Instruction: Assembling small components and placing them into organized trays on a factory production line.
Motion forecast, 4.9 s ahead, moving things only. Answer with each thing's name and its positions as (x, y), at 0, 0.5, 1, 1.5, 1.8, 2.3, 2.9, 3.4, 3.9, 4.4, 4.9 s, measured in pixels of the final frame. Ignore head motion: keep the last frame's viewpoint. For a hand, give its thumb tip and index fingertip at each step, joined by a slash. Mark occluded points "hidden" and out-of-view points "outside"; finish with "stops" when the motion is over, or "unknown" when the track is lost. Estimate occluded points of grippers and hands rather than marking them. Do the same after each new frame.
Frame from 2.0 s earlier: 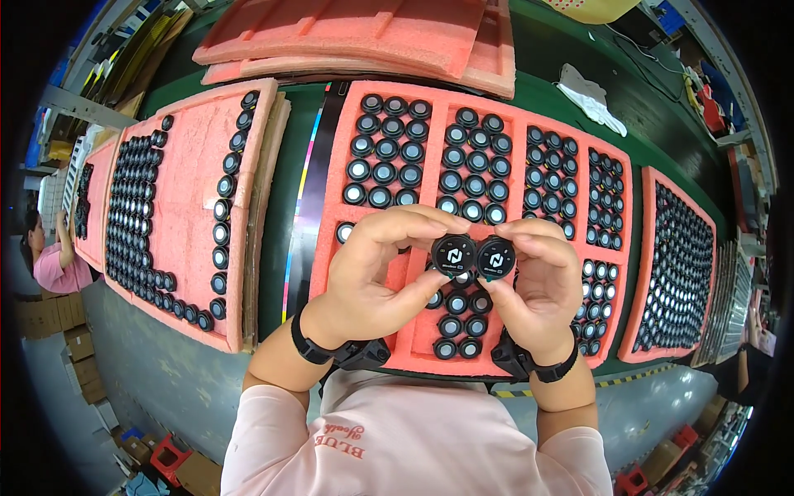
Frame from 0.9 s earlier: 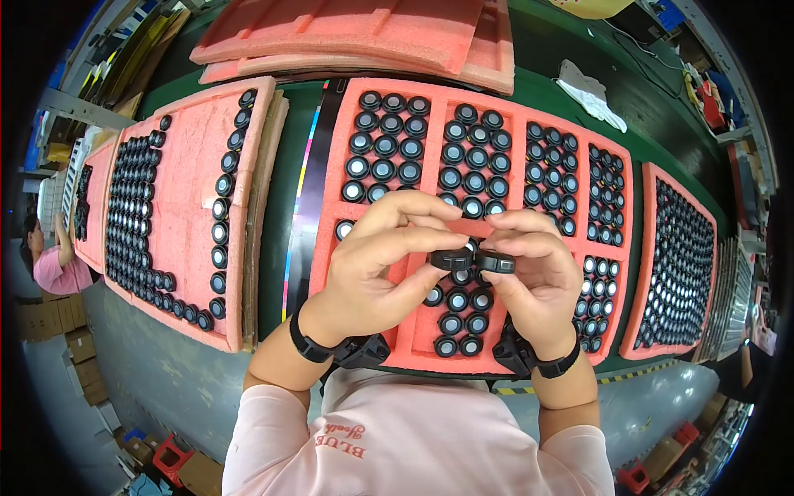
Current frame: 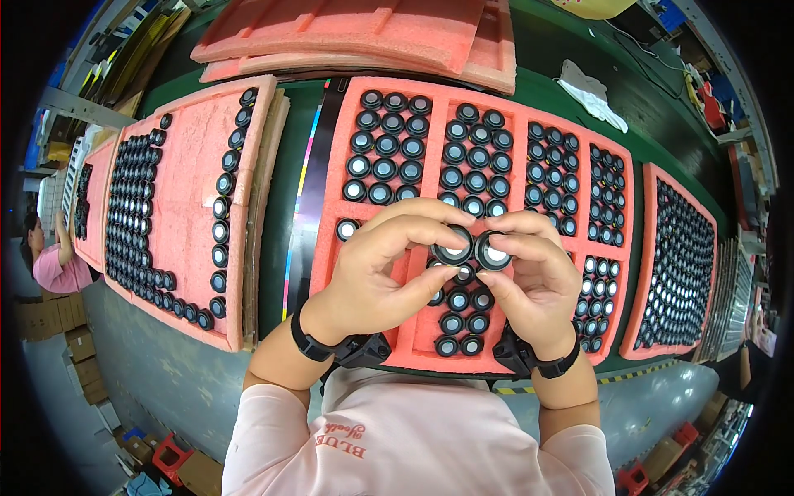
round black watch module: (452, 244) (451, 246) (449, 245) (449, 251) (438, 232) (426, 248) hidden hidden (223, 126) stops
round black watch module: (493, 249) (492, 250) (492, 247) (493, 248) (491, 240) (465, 243) (219, 107) (229, 102) stops
left hand: (450, 271)/(456, 241) (449, 271)/(457, 244) (456, 267)/(461, 230) (451, 264)/(460, 233) (456, 251)/(461, 223) (446, 253)/(444, 235) (216, 103)/(214, 116) (225, 97)/(224, 112) (223, 118)/(224, 117) (219, 115)/(222, 106) (340, 229)/(350, 210)
right hand: (480, 274)/(490, 241) (477, 275)/(487, 243) (483, 268)/(494, 234) (485, 261)/(490, 233) (486, 255)/(491, 224) (472, 256)/(474, 211) (468, 246)/(462, 213) (467, 245)/(460, 218) (464, 244)/(459, 218) (463, 245)/(456, 225) (426, 254)/(415, 238)

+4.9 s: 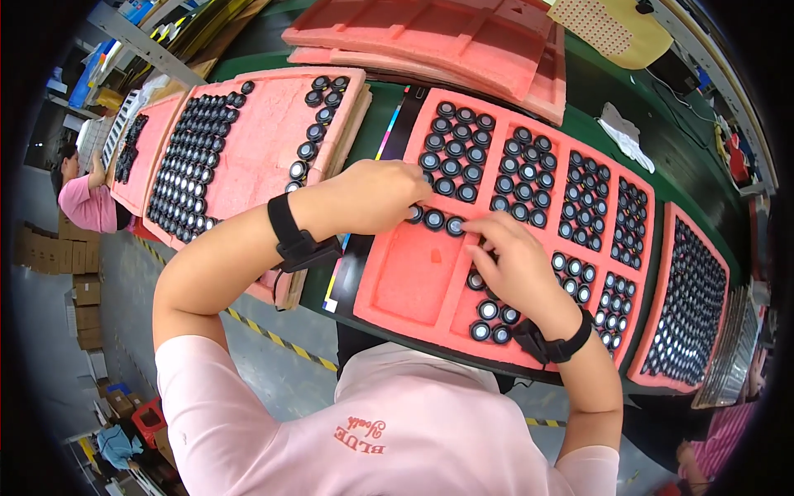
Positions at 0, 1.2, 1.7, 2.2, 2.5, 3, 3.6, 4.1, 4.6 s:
round black watch module: (413, 213) (403, 237) (517, 237) (513, 228) (514, 229) (515, 231) (513, 230) (506, 238) (508, 235)
round black watch module: (455, 226) (518, 255) (552, 250) (549, 237) (547, 237) (546, 238) (544, 238) (544, 248) (543, 241)
left hand: (407, 211)/(418, 197) (409, 249)/(419, 222) (507, 251)/(516, 220) (502, 255)/(516, 220) (502, 253)/(518, 202) (499, 256)/(511, 233) (502, 255)/(516, 236) (498, 251)/(515, 224) (506, 249)/(510, 228)
right hand: (478, 245)/(471, 229) (507, 273)/(511, 253) (534, 263)/(544, 240) (531, 263)/(548, 232) (533, 263)/(557, 229) (531, 265)/(552, 239) (532, 262)/(549, 244) (531, 263)/(538, 240) (532, 258)/(537, 235)

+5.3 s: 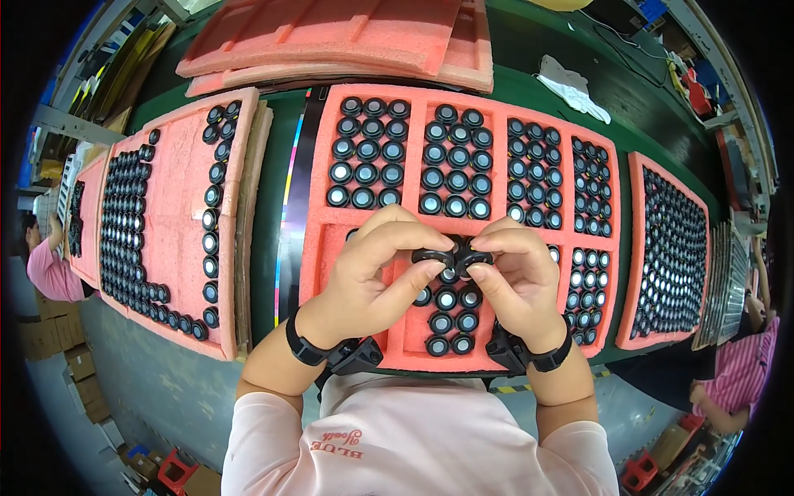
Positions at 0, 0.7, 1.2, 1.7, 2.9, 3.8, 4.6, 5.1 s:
round black watch module: (433, 258) (433, 249) (432, 237) (429, 236) hidden (199, 179) stops
round black watch module: (474, 260) (473, 257) (470, 248) (472, 245) (185, 171) (205, 154) stops
left hand: (432, 265)/(441, 242) (435, 263)/(444, 240) (433, 262)/(443, 229) (429, 254)/(443, 214) (211, 159)/(207, 168) (198, 171)/(198, 169) (200, 163)/(203, 147) (343, 245)/(360, 230)
right hand: (471, 270)/(476, 244) (470, 269)/(472, 246) (472, 266)/(476, 237) (469, 260)/(475, 222) (454, 263)/(448, 234) (453, 258)/(445, 237) (451, 255)/(443, 243) (448, 259)/(444, 249)

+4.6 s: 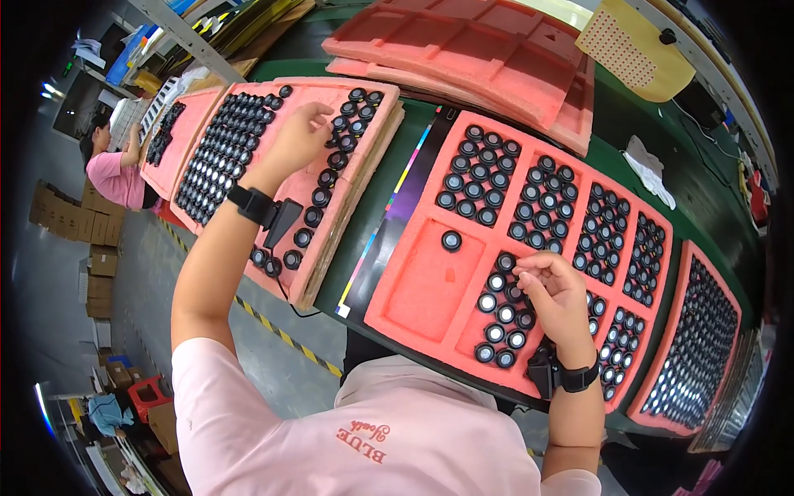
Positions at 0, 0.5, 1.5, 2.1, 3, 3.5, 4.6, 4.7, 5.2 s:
round black watch module: (452, 241) (451, 242) (502, 231) (514, 255) (524, 253) (526, 254) (523, 255) (523, 252) (524, 245)
round black watch module: (488, 301) (488, 301) (486, 307) (542, 283) (553, 268) (552, 269) (548, 272) (548, 269) (546, 265)
left hand: (331, 130)/(336, 119) (437, 242)/(454, 235) (499, 250)/(505, 214) (509, 269)/(521, 247) (506, 273)/(531, 231) (510, 280)/(526, 251) (515, 275)/(520, 251) stops
right hand: (523, 276)/(520, 265) (519, 280)/(518, 271) (494, 316)/(490, 299) (531, 292)/(541, 272) (538, 289)/(566, 262) (536, 291)/(558, 268) (536, 288)/(545, 262) stops

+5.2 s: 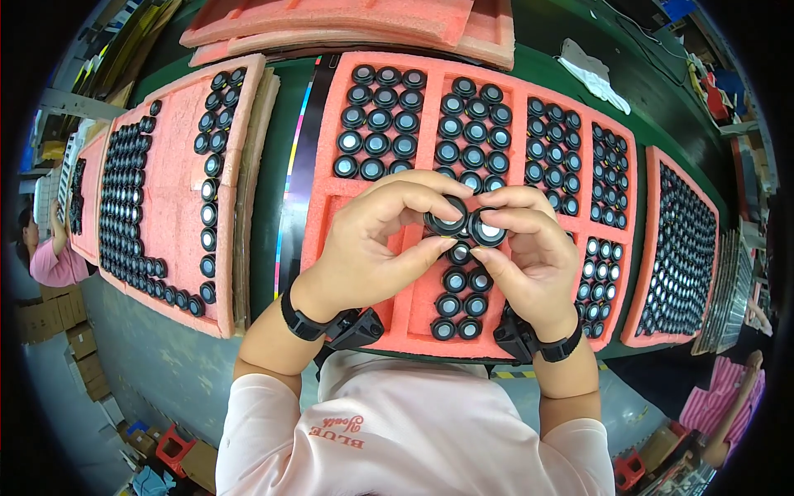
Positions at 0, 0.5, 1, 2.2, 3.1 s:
round black watch module: (445, 216) (445, 218) (445, 219) (190, 174) (178, 182)
round black watch module: (488, 226) (487, 229) (488, 229) (486, 219) (436, 258)
left hand: (449, 245)/(454, 217) (449, 245)/(453, 220) (446, 229)/(454, 196) (188, 169)/(188, 163) (433, 277)/(432, 249)
right hand: (474, 251)/(482, 216) (472, 254)/(479, 219) (480, 243)/(483, 212) (484, 223)/(484, 196) (457, 268)/(454, 244)

